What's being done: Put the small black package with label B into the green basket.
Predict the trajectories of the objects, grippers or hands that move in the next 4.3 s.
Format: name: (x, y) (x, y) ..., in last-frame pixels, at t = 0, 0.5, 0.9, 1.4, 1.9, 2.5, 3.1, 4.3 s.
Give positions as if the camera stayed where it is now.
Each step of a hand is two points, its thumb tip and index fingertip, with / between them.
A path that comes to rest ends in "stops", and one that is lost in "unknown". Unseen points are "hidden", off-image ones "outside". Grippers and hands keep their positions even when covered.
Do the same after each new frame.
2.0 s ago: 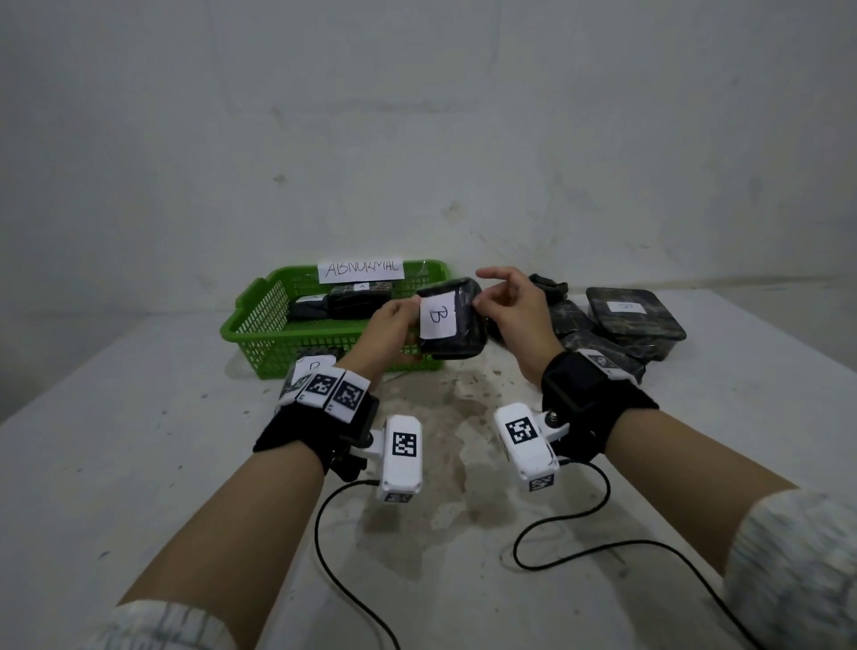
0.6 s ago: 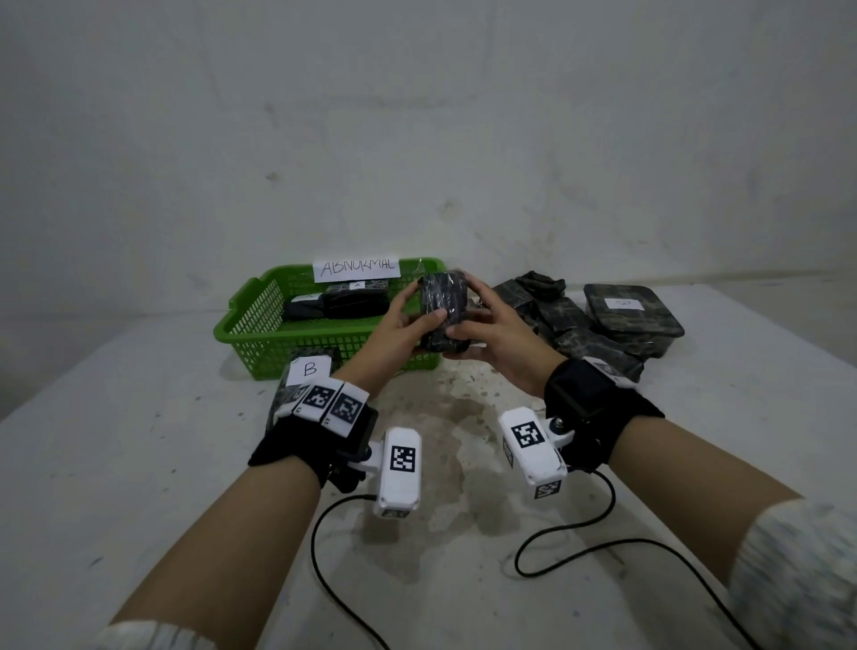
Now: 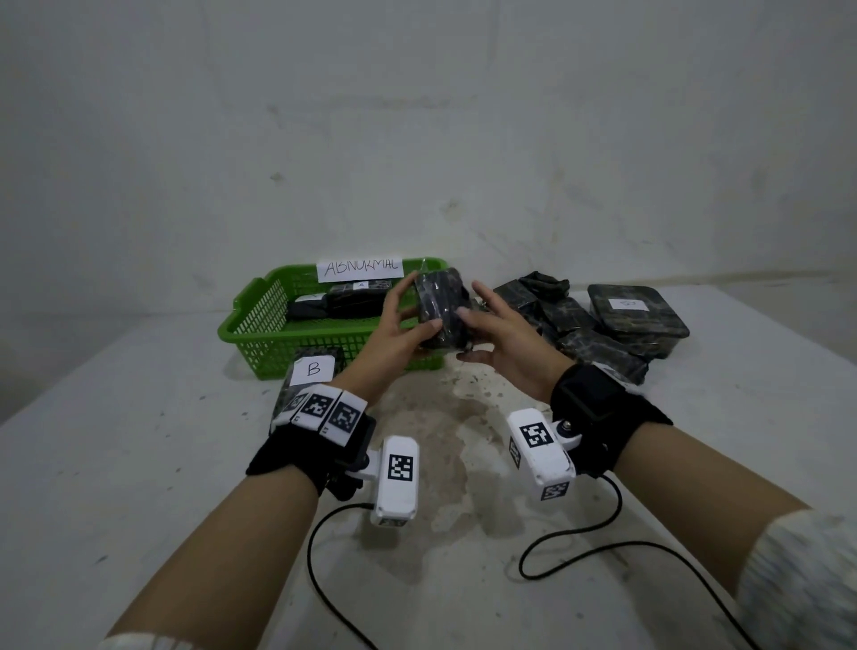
small black package labeled B: (442, 308) (451, 318) (458, 326) (449, 323) (444, 323) (441, 322) (431, 313) (442, 334)
left hand: (440, 323)/(422, 271) (420, 338)/(427, 306) (425, 303)/(442, 290) (451, 313)/(442, 290) (411, 284)/(447, 294) (443, 315)/(449, 309) (381, 285)/(426, 302) (438, 309)/(438, 309)
right hand: (458, 313)/(468, 278) (477, 304)/(488, 293) (460, 310)/(452, 299) (449, 339)/(452, 283) (437, 325)/(440, 295) (449, 331)/(438, 310) (468, 310)/(460, 303) (457, 355)/(438, 306)

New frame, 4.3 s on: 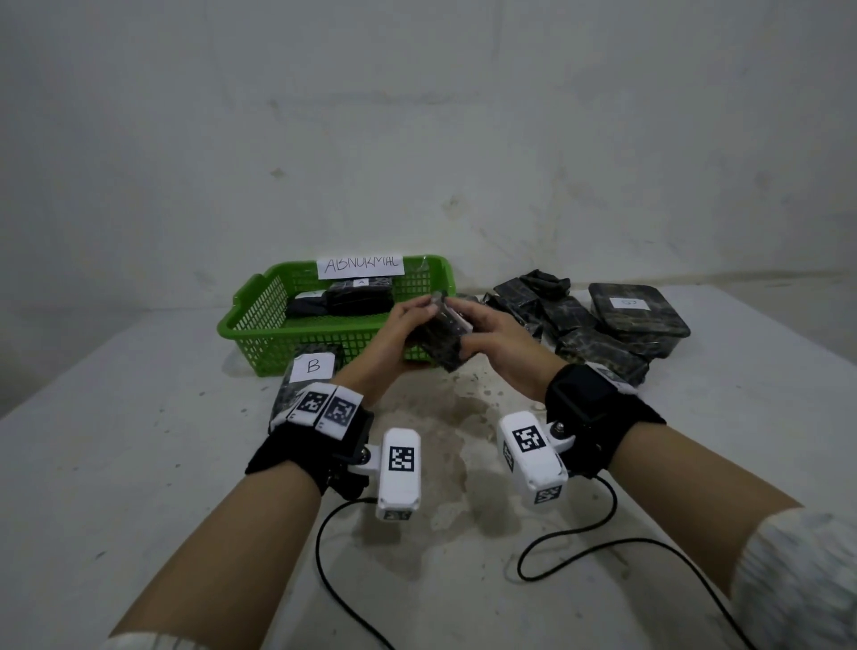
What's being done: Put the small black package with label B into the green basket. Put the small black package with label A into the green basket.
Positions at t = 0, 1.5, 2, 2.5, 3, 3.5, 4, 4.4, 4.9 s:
small black package labeled B: (443, 331) (381, 388) (400, 377) stops
long black package labeled A: (518, 300) (518, 300) (511, 296) (509, 290) (485, 296) (454, 319) (443, 313) (450, 304) (457, 299)
left hand: (439, 306)/(439, 306) (417, 344)/(409, 333) (479, 336)/(448, 302) (479, 335)/(449, 302) (487, 268)/(458, 273) (435, 295)/(438, 282) (433, 287)/(424, 275) (442, 312)/(434, 291) (449, 329)/(438, 296)
right hand: (458, 353)/(439, 303) (429, 359)/(431, 360) (495, 336)/(523, 301) (507, 312)/(524, 299) (482, 336)/(503, 308) (459, 288)/(479, 272) (443, 292)/(435, 291) (445, 305)/(448, 291) (446, 336)/(453, 290)

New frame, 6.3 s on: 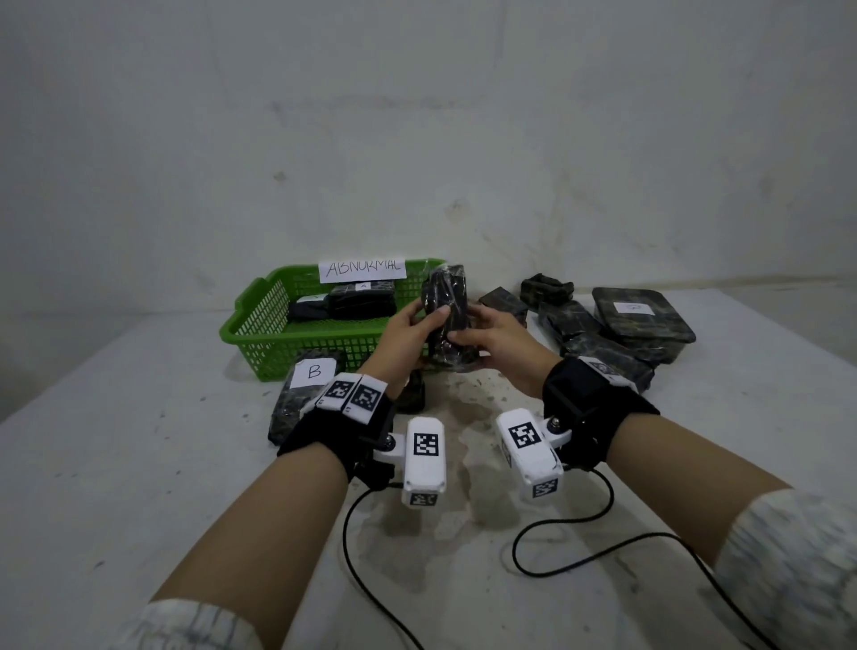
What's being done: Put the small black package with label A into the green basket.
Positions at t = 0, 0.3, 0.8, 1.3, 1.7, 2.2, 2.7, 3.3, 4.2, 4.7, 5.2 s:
long black package labeled A: (447, 315) (447, 310) (444, 317) (451, 326) (463, 329) (454, 322) (453, 319) (447, 320) (437, 304) (478, 322) (442, 305)
left hand: (447, 310)/(450, 300) (440, 319)/(417, 290) (447, 306)/(424, 302) (446, 302)/(422, 305) (449, 296)/(436, 303) (434, 289)/(441, 295) (415, 293)/(421, 299) (444, 296)/(411, 285) (440, 304)/(410, 261) (473, 299)/(475, 294) (411, 251)/(420, 257)
right hand: (448, 335)/(444, 307) (444, 349)/(445, 303) (456, 345)/(455, 293) (462, 318)/(451, 319) (469, 291)/(472, 314) (468, 294)/(457, 301) (463, 280)/(460, 306) (462, 315)/(445, 300) (452, 350)/(456, 297) (464, 347)/(465, 330) (471, 314)/(469, 313)

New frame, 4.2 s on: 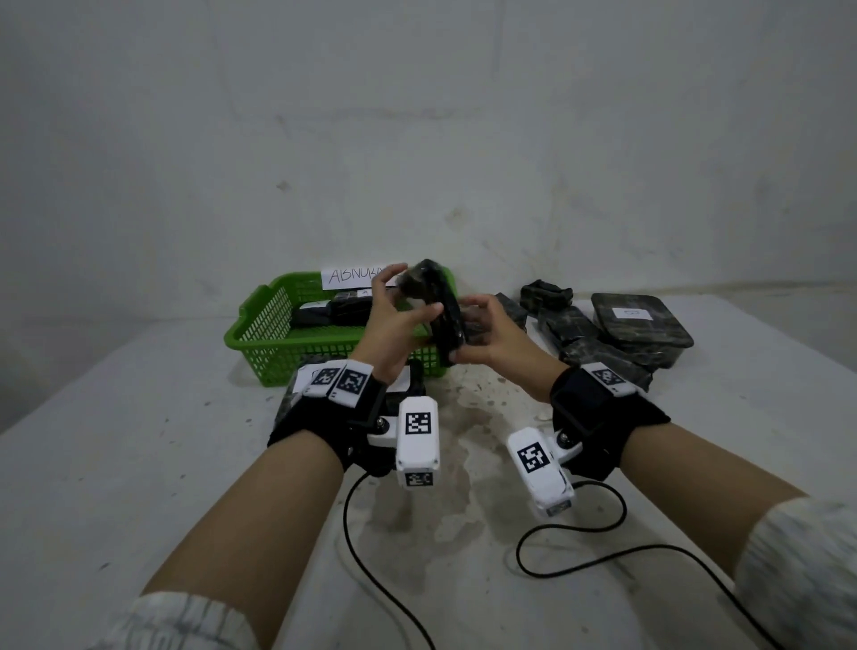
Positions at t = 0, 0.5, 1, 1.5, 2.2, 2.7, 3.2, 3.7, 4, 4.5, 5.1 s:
long black package labeled A: (437, 310) (477, 327) (442, 311) (388, 278) (312, 316) (310, 321) stops
small black package labeled A: (510, 310) (510, 310) (510, 310) (510, 310) (510, 310) (510, 310) (510, 310) (499, 310) (503, 309) (517, 301) (472, 308)
left hand: (440, 309)/(410, 267) (472, 304)/(474, 298) (411, 257)/(420, 263) (348, 262)/(339, 275) (254, 307)/(249, 310) (253, 314)/(242, 305) (431, 289)/(411, 277) (462, 306)/(442, 288) (461, 307)/(443, 287) (501, 284)/(491, 275) (463, 282)/(458, 278)
right hand: (452, 354)/(456, 303) (464, 351)/(465, 335) (470, 318)/(468, 318) (410, 283)/(418, 274) (328, 307)/(331, 308) (333, 305)/(333, 305) (456, 266)/(466, 257) (500, 322)/(511, 296) (493, 311)/(500, 307) (522, 280)/(521, 298) (481, 287)/(471, 296)

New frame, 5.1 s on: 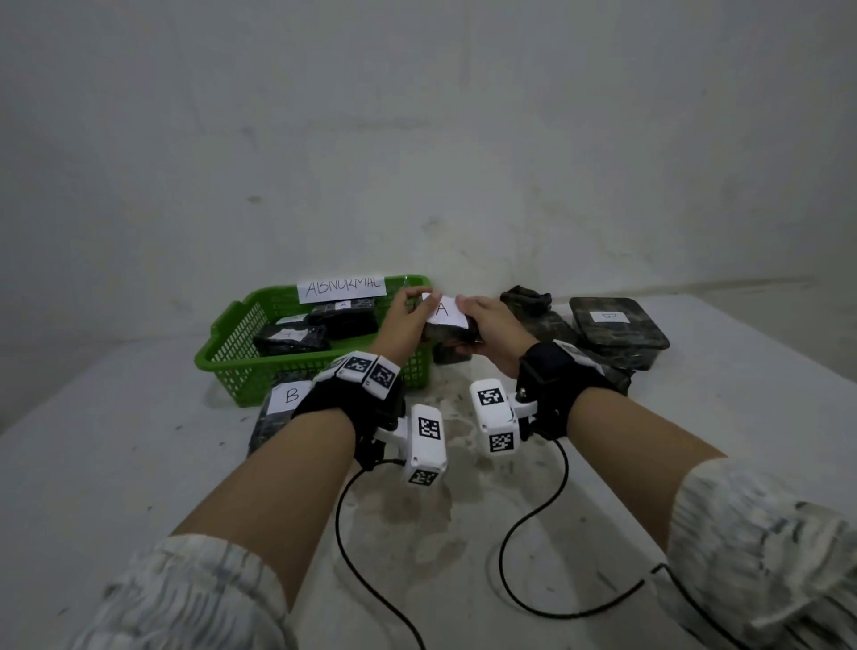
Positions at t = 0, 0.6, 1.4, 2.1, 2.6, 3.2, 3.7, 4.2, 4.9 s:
small black package labeled A: (449, 319) (433, 316) (422, 339) (424, 332) (422, 329) (432, 346) (428, 336) (417, 334) (426, 338)
left hand: (438, 294)/(433, 289) (423, 313)/(413, 290) (416, 313)/(411, 309) (420, 327)/(411, 306) (419, 334)/(404, 303) (425, 315)/(414, 326) (424, 316)/(408, 308) (413, 326)/(398, 316) (396, 314)/(410, 310)
right hand: (456, 297)/(447, 307) (435, 321)/(436, 306) (430, 303)/(426, 304) (429, 322)/(428, 306) (421, 347)/(429, 305) (435, 308)/(432, 326) (428, 310)/(427, 326) (418, 330)/(417, 310) (437, 301)/(429, 314)

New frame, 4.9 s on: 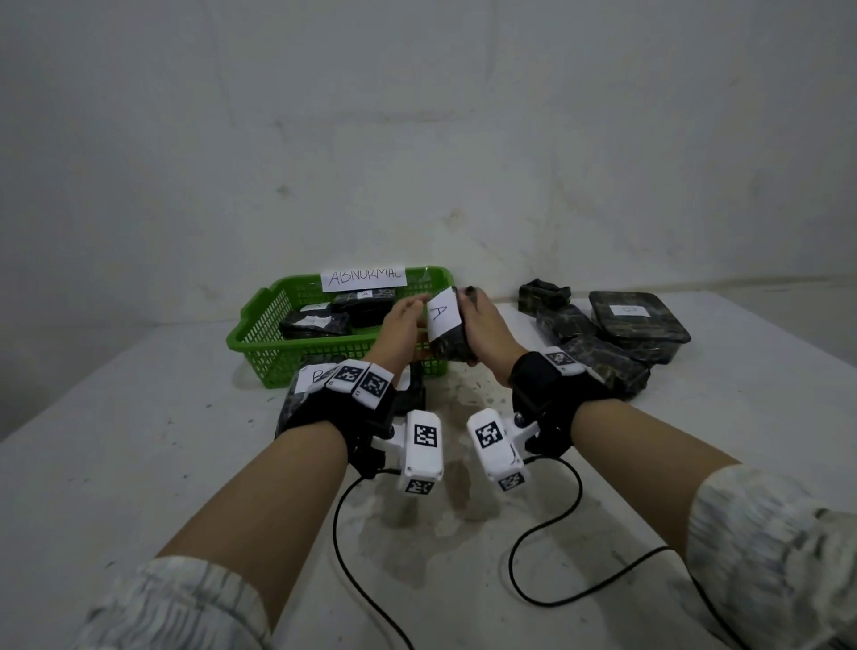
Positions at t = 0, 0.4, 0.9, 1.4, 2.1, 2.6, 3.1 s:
small black package labeled A: (449, 323) (436, 323) (433, 317) (453, 313) (465, 309) (451, 300) (435, 284)
left hand: (420, 300)/(433, 297) (429, 295)/(427, 292) (426, 288)/(445, 296) (435, 294)/(449, 300) (455, 295)/(448, 288) (428, 303)/(423, 284) (373, 306)/(367, 306)
right hand: (459, 288)/(451, 301) (439, 313)/(436, 290) (438, 299)/(442, 277) (449, 304)/(443, 293) (483, 300)/(457, 304) (472, 298)/(461, 301) (444, 281)/(445, 286)

